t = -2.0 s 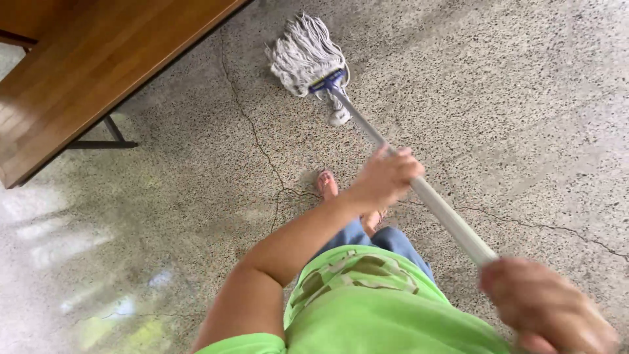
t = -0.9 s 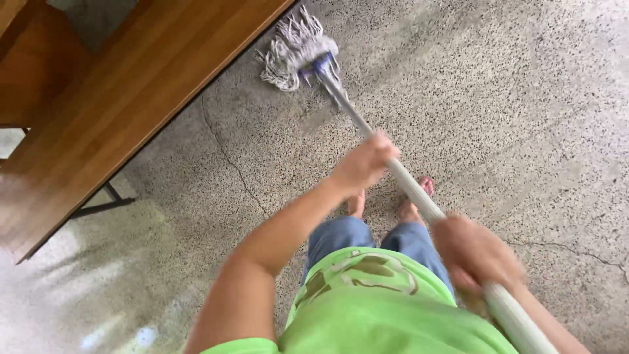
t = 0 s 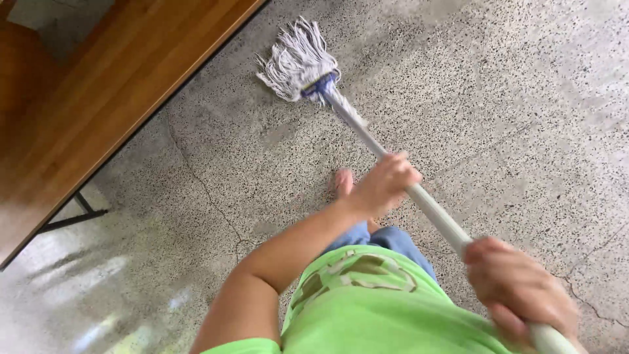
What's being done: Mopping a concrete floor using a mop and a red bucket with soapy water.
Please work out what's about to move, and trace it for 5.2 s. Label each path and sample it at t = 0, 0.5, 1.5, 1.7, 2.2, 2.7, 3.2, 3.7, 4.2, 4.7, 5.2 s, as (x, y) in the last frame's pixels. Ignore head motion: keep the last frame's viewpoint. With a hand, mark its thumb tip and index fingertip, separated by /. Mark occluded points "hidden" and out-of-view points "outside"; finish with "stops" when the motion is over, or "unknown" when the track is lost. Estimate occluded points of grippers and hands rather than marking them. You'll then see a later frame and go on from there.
string mop with silver and blue handle: (377, 148) (343, 23) (396, 5) (399, 75) (320, 182) (310, 200) (205, 272) (256, 281) outside outside outside
left hand: (414, 191)/(417, 180) (354, 71)/(362, 51) (420, 43)/(423, 39) (430, 106)/(430, 92) (347, 173)/(344, 172) (364, 180)/(355, 173) (239, 246)/(230, 244) (302, 236)/(291, 237) (211, 317)/(201, 316) (281, 295)/(265, 302) (271, 333)/(265, 336)
right hand: (489, 302)/(487, 306) (391, 113)/(393, 107) (496, 65)/(492, 70) (547, 133)/(556, 135) (438, 199)/(433, 194) (450, 210)/(464, 208) (258, 275)/(263, 268) (341, 291)/(350, 276) outside outside outside

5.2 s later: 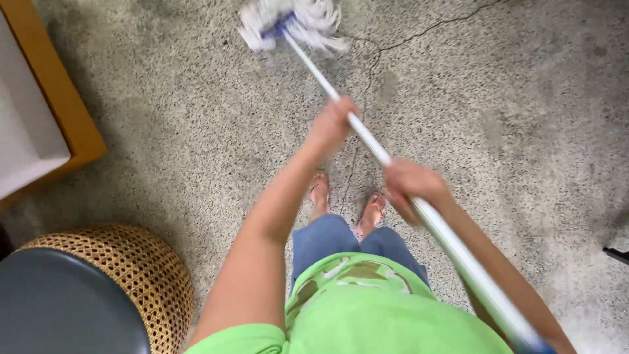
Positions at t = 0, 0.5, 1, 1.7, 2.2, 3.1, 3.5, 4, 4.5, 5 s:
string mop with silver and blue handle: (332, 93) (297, 159) (212, 120) (238, 257) (154, 226) (108, 254) (187, 349) (135, 299) (217, 328) (245, 328)
left hand: (351, 120)/(354, 115) (346, 190)/(346, 180) (244, 128)/(246, 124) (301, 250)/(297, 246) (183, 214)/(199, 208) (153, 240)/(151, 233) (255, 325)/(240, 324) (177, 279)/(165, 269) (266, 311)/(265, 304) (295, 300)/(296, 301)
right hand: (389, 189)/(393, 192) (386, 304)/(411, 306) (258, 193)/(258, 192) outside (202, 284)/(198, 279) (146, 301)/(147, 300) outside (169, 349)/(170, 349) outside outside

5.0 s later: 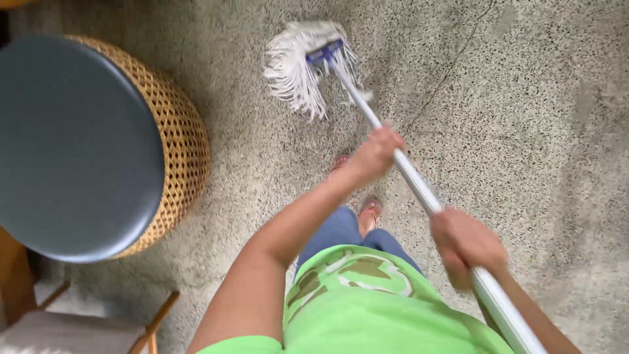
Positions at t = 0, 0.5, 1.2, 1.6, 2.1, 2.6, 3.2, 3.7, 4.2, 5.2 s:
string mop with silver and blue handle: (374, 121) (362, 38) (480, 129) (486, 27) (589, 197) (626, 74) outside outside outside outside
left hand: (394, 149)/(402, 146) (358, 77)/(374, 54) (463, 166)/(471, 161) (450, 64)/(464, 30) (550, 242)/(567, 238) (563, 108)/(578, 93) (623, 243)/outside (622, 140)/outside (614, 213)/outside outside
right hand: (452, 242)/(455, 244) (389, 109)/(392, 108) (544, 255)/(543, 263) (507, 91)/(515, 99) outside outside outside outside outside outside

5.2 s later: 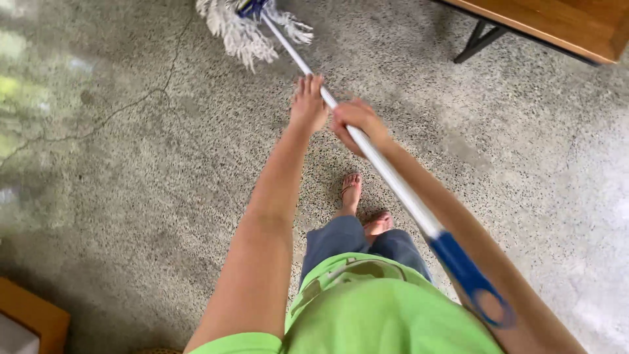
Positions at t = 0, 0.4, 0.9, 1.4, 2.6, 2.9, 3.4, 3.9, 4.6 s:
string mop with silver and blue handle: (307, 71) (427, 174) (432, 103) (417, 189) (437, 295) (377, 263) (395, 303) (325, 295) outside
left hand: (331, 101)/(317, 75) (454, 215)/(461, 209) (440, 118)/(439, 135) (433, 210)/(434, 201) (471, 290)/(473, 281) (391, 244)/(395, 242) (399, 267)/(406, 270) (356, 270)/(357, 275) outside
right hand: (332, 127)/(341, 131) (526, 299)/(529, 295) (483, 184)/(479, 182) (511, 294)/(528, 306) outside outside outside outside outside

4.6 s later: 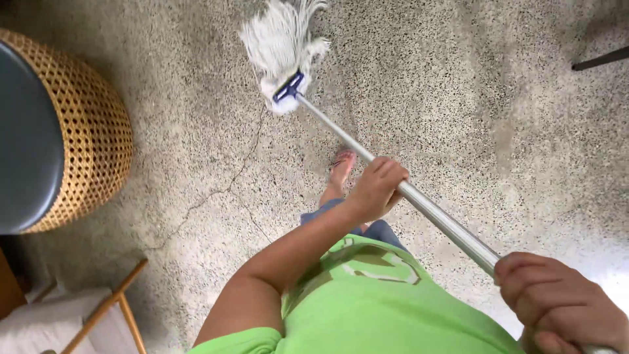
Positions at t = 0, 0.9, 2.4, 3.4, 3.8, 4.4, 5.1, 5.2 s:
string mop with silver and blue handle: (367, 155) (265, 178) (162, 227) (178, 276) (340, 316) (321, 202) (429, 341) (424, 320)
left hand: (402, 185)/(404, 173) (320, 203)/(318, 188) (205, 207)/(199, 203) (227, 251)/(223, 248) (389, 319)/(386, 314) (333, 195)/(327, 173) (445, 332)/(449, 330) (435, 306)/(439, 306)
right hand: (528, 321)/(535, 322) (367, 313)/(379, 320) (209, 285)/(217, 286) (240, 341)/(245, 343) outside (352, 299)/(356, 303) outside outside

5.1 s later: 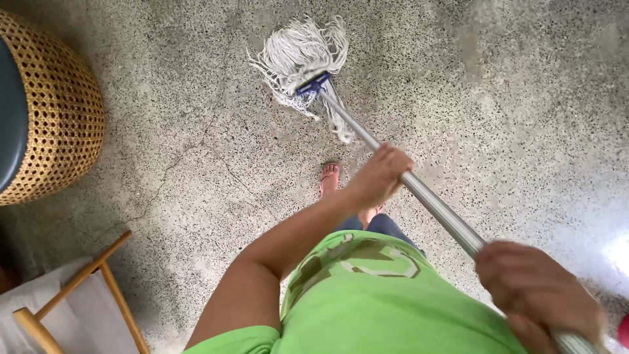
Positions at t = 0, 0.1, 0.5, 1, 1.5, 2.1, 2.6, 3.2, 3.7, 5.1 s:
string mop with silver and blue handle: (374, 144) (366, 123) (338, 57) (454, 146) (417, 8) (556, 127) (515, 47) outside outside outside
left hand: (408, 177)/(410, 169) (394, 154)/(397, 148) (340, 85)/(341, 61) (457, 195)/(469, 182) (402, 56)/(411, 25) (519, 186)/(540, 171) (482, 85)/(492, 58) (601, 208)/(625, 197) (561, 38)/(578, 12) outside
right hand: (504, 314)/(516, 320) (471, 254)/(478, 263) (371, 130)/(378, 132) (551, 326)/(566, 334) (433, 74)/(443, 78) outside (553, 121)/(558, 126) outside outside outside

